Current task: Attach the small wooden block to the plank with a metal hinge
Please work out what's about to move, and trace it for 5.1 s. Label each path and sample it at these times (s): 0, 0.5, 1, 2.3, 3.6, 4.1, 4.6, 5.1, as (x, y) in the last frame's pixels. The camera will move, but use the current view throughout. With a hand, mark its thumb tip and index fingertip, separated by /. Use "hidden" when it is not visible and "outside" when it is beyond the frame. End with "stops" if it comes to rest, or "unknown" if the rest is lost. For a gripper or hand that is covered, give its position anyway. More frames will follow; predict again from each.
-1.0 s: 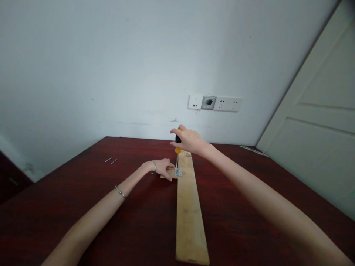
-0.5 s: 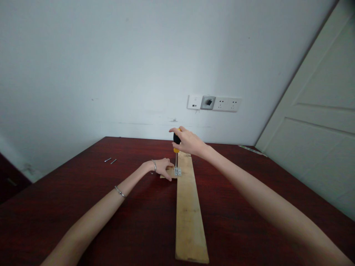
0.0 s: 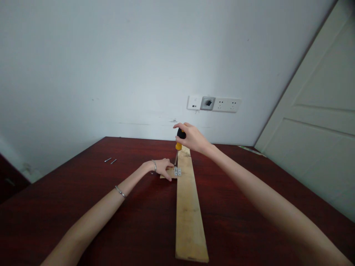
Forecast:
yellow and black screwdriver: (179, 146) (196, 149) (204, 169) (201, 175) stops
left hand: (171, 182)/(172, 171) (171, 183)/(174, 168) (171, 183)/(174, 169) (175, 170)/(175, 169) stops
right hand: (177, 137)/(174, 129) (194, 134)/(196, 127) (198, 157)/(196, 154) (193, 160)/(199, 157) (178, 171)/(178, 170) (178, 171)/(177, 170) (179, 176)/(179, 169) (178, 176)/(179, 170)

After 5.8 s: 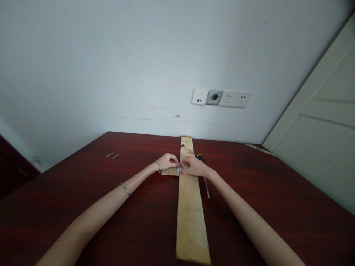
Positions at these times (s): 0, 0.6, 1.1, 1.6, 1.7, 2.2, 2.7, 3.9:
right hand: (181, 173)/(181, 166) (181, 173)/(181, 166) (181, 173)/(180, 166) (180, 172)/(181, 166) (181, 172)/(181, 166) (181, 172)/(181, 167) (181, 173)/(180, 166) (196, 156)/(197, 151)

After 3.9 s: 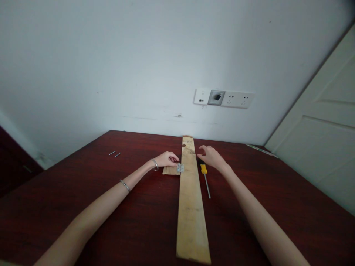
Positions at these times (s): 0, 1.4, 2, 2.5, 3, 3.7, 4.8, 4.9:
yellow and black screwdriver: (205, 171) (188, 139) (182, 143) (182, 143) (182, 143) (182, 143) (177, 146) (176, 146)
left hand: (177, 166)/(178, 162) (173, 180)/(179, 166) stops
right hand: (198, 156)/(198, 151) (187, 133)/(194, 118) (181, 137)/(187, 121) (181, 138)/(186, 122) (182, 138)/(188, 122) (182, 137)/(188, 121) (175, 142)/(179, 123) (174, 142)/(177, 124)

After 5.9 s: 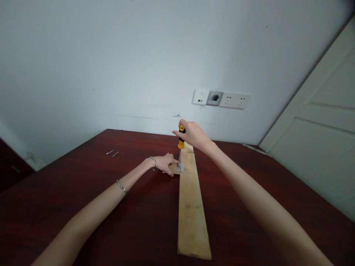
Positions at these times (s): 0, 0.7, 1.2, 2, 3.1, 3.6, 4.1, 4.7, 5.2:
yellow and black screwdriver: (181, 144) (180, 144) (180, 144) (180, 144) (184, 137) (186, 129) (204, 126) (194, 137) (197, 140)
silver screw: (179, 164) (179, 164) (179, 164) (179, 164) (179, 162) (175, 159) (140, 143) (118, 154) (100, 163)
left hand: (174, 178)/(181, 166) (174, 178)/(181, 165) (174, 177)/(180, 164) (174, 177)/(179, 164) (174, 174)/(179, 160) (177, 156)/(176, 158) (142, 141)/(142, 142) (104, 160)/(103, 163) (109, 157)/(105, 156)
right hand: (175, 132)/(178, 128) (175, 137)/(176, 134) (176, 139)/(172, 132) (174, 138)/(171, 130) (184, 128)/(181, 122) (189, 119)/(185, 112) (205, 116)/(212, 98) (195, 128)/(198, 112) (197, 129)/(199, 114)

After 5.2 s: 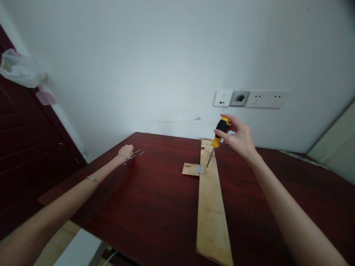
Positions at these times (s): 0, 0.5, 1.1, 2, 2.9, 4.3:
yellow and black screwdriver: (217, 141) (215, 141) (211, 139) (206, 145) (203, 147) (202, 148)
left hand: (137, 154)/(134, 153) (189, 174)/(193, 157) (191, 179)/(196, 164) stops
right hand: (217, 131)/(220, 115) (214, 133)/(219, 115) (213, 132)/(218, 118) (207, 137)/(209, 124) (201, 141)/(203, 127) (199, 140)/(197, 133)

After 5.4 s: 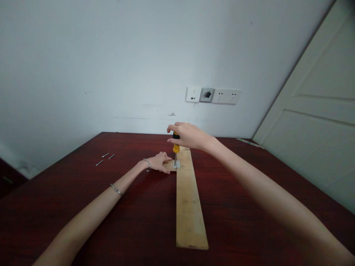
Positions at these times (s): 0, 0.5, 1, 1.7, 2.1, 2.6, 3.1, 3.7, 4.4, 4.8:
yellow and black screwdriver: (176, 147) (176, 147) (177, 147) (178, 144) (179, 143) (180, 139) (179, 139) (178, 139) (180, 132) (185, 125)
silver screw: (175, 164) (175, 164) (175, 164) (176, 164) (176, 163) (176, 162) (176, 162) (176, 162) (176, 159) (173, 156)
left hand: (170, 175)/(173, 161) (170, 175)/(173, 161) (171, 175)/(173, 156) (176, 165)/(175, 165) (176, 165)/(175, 165) (176, 163)/(174, 164) (176, 163)/(174, 164) (177, 166)/(176, 163) (178, 161)/(177, 159) (174, 155)/(174, 156)
right hand: (172, 141)/(168, 133) (171, 142)/(168, 132) (173, 139)/(171, 132) (175, 135)/(172, 127) (177, 134)/(174, 123) (178, 131)/(177, 119) (182, 131)/(175, 117) (179, 133)/(173, 120) (181, 124)/(177, 110) (187, 116)/(187, 97)

